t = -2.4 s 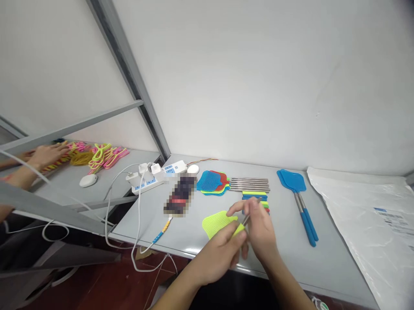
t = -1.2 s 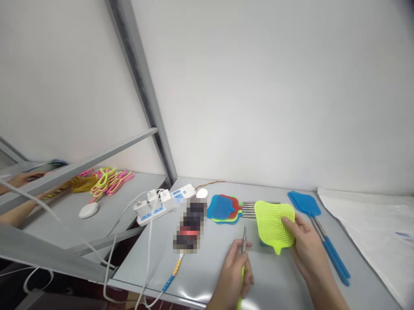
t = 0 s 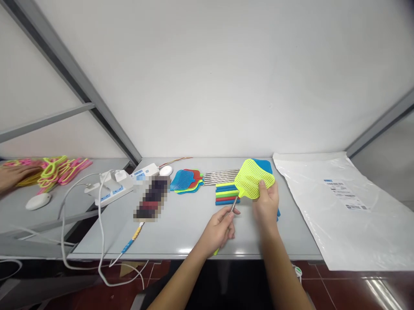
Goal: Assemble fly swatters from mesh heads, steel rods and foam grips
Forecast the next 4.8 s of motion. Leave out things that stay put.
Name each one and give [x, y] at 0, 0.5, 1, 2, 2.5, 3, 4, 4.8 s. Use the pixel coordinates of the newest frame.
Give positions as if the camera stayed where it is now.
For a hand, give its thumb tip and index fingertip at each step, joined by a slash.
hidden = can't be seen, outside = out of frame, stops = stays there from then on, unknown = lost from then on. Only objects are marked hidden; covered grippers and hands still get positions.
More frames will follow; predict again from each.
lime green mesh swatter head: [254, 179] [251, 180] [249, 180] [248, 183] [247, 183] [245, 183] [246, 179] [250, 182]
steel rod with lime green grip: [226, 226] [227, 224] [226, 223] [226, 227] [226, 229] [222, 233] [228, 243] [219, 248]
left hand: [233, 211]/[239, 213] [233, 213]/[239, 214] [232, 214]/[240, 215] [233, 217]/[240, 218] [233, 217]/[240, 223] [230, 215]/[239, 227] [239, 219]/[246, 226] [232, 217]/[244, 227]
right hand: [264, 181]/[264, 174] [261, 181]/[261, 174] [259, 181]/[260, 174] [257, 181]/[257, 175] [255, 181]/[255, 173] [253, 181]/[253, 172] [246, 186]/[247, 181] [246, 191]/[243, 190]

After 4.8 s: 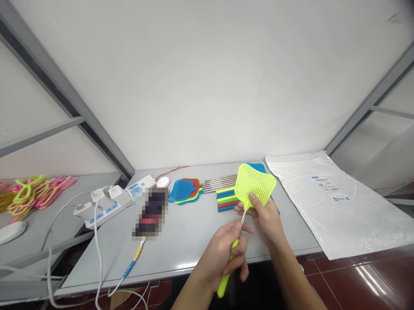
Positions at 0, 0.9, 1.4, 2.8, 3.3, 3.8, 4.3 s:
lime green mesh swatter head: [254, 185] [203, 177] [173, 202] [125, 204] [112, 200] [82, 196] [99, 188]
steel rod with lime green grip: [233, 252] [222, 229] [219, 228] [211, 224] [216, 215] [215, 211] [230, 214]
left hand: [241, 221]/[254, 229] [216, 211]/[225, 214] [193, 214]/[204, 206] [166, 209]/[175, 215] [190, 205]/[201, 206] [159, 200]/[172, 202] [192, 201]/[201, 206]
right hand: [251, 194]/[246, 194] [244, 198]/[232, 200] [216, 232]/[211, 227] [231, 230]/[235, 238] [243, 220]/[240, 222] [267, 221]/[264, 224] [251, 221]/[247, 219]

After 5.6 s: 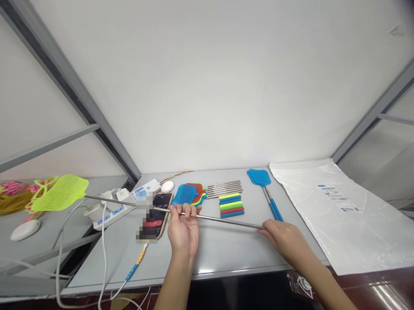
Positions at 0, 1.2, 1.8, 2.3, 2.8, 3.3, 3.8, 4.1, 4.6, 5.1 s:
lime green mesh swatter head: [61, 193] [87, 211] [131, 206] [163, 205] [179, 205] [188, 191] [264, 171] [261, 175] [264, 179] [264, 179]
steel rod with lime green grip: [204, 217] [213, 225] [227, 227] [236, 227] [236, 231] [230, 233] [286, 201] [276, 199] [277, 204] [275, 203]
left hand: [172, 204]/[181, 212] [140, 217]/[158, 217] [170, 216]/[181, 213] [177, 211]/[189, 208] [194, 210]/[205, 204] [202, 204]/[216, 208] [208, 211]/[212, 208] [208, 213]/[213, 212] [195, 201]/[196, 196] [197, 198]/[199, 193]
right hand: [261, 229]/[270, 234] [263, 232]/[270, 236] [260, 236]/[266, 242] [253, 233]/[259, 239] [238, 235]/[240, 240] [233, 239]/[236, 251] [284, 202]/[282, 208] [279, 199]/[277, 203] [276, 209]/[278, 206] [276, 212]/[276, 206]

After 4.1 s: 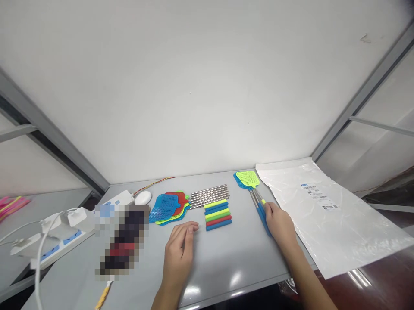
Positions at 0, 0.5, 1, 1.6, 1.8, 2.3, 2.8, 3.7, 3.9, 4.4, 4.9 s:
blue mesh swatter head: [164, 207] [158, 209] [158, 210] [160, 207] [164, 211] [184, 276] [174, 278] [164, 268] stops
steel telescopic rod: hidden hidden hidden hidden [206, 191] [203, 193] [201, 184] [245, 271] [254, 267] [277, 260] [279, 264]
blue foam grip: [219, 225] [219, 225] [219, 225] [219, 225] [219, 225] [219, 225] [219, 225] [219, 225] [219, 225] [221, 230] [224, 236]
left hand: [192, 231]/[198, 228] [176, 217]/[177, 209] [178, 211]/[181, 206] [181, 205]/[185, 207] [182, 204]/[185, 203] [204, 238]/[202, 243] [208, 239]/[202, 240] [211, 238]/[211, 232] [208, 239]/[211, 232] [211, 239]/[212, 238] [216, 246]/[217, 242]
right hand: [267, 204]/[265, 208] [265, 214]/[266, 210] [265, 218]/[265, 211] [234, 245]/[228, 244] [232, 233]/[227, 232] [202, 189]/[202, 193] [200, 183]/[200, 184] [240, 263]/[242, 269] [245, 258]/[246, 266] [303, 257]/[272, 255] [302, 264]/[279, 264]

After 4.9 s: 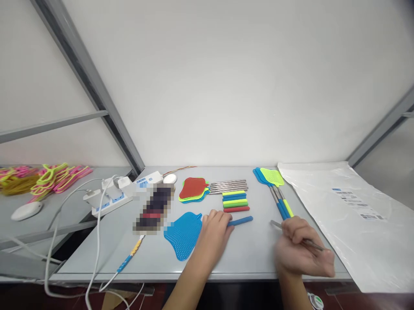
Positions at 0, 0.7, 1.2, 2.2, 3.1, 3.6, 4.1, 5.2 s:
steel telescopic rod: [299, 237] [300, 233] [250, 207] [247, 208] [232, 215] [231, 216] [260, 226] [275, 218]
blue foam grip: [240, 221] [237, 226] [235, 227] [236, 226] hidden hidden [244, 228] [255, 225]
left hand: [232, 227]/[233, 224] [241, 230]/[242, 229] [242, 232]/[241, 234] [242, 231]/[238, 237] [234, 231]/[244, 229] [233, 233]/[242, 229] [241, 236]/[239, 234] [243, 233]/[241, 238]
right hand: [326, 250]/[299, 248] [356, 248]/[310, 247] [280, 179]/[268, 210] [259, 175]/[253, 205] [230, 200]/[232, 217] [229, 205]/[231, 222] [264, 208]/[256, 223] [260, 218]/[258, 219]

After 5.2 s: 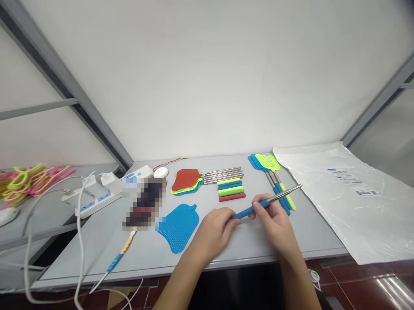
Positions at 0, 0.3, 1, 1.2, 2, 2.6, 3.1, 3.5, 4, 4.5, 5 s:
blue mesh swatter head: [179, 226] [179, 226] [179, 226] [179, 226] [190, 228] [192, 231] [192, 231] [187, 230] [189, 216] [188, 218] [185, 190]
steel telescopic rod: [270, 201] [254, 195] [253, 189] [247, 199] [238, 217] [238, 221] [238, 220] [237, 219] [238, 218] [238, 222] [239, 218]
blue foam grip: [250, 211] [240, 212] [243, 210] [254, 206] [244, 217] [244, 220] stops
left hand: [238, 220]/[237, 225] [236, 224]/[231, 231] [239, 226]/[234, 228] [230, 221]/[230, 226] [202, 237]/[209, 217] [204, 244]/[212, 222] [203, 240]/[207, 217] [168, 210]/[169, 204] [180, 212]/[187, 204] [184, 212]/[189, 207] [186, 189]/[193, 179]
right hand: [255, 203]/[253, 204] [241, 203]/[239, 207] [247, 194]/[237, 201] [248, 209]/[244, 202] [243, 219]/[237, 214] [244, 222]/[238, 219] [245, 222]/[239, 221] [245, 221]/[239, 218] [246, 223]/[240, 217] [248, 229]/[239, 222] [245, 223]/[239, 215]

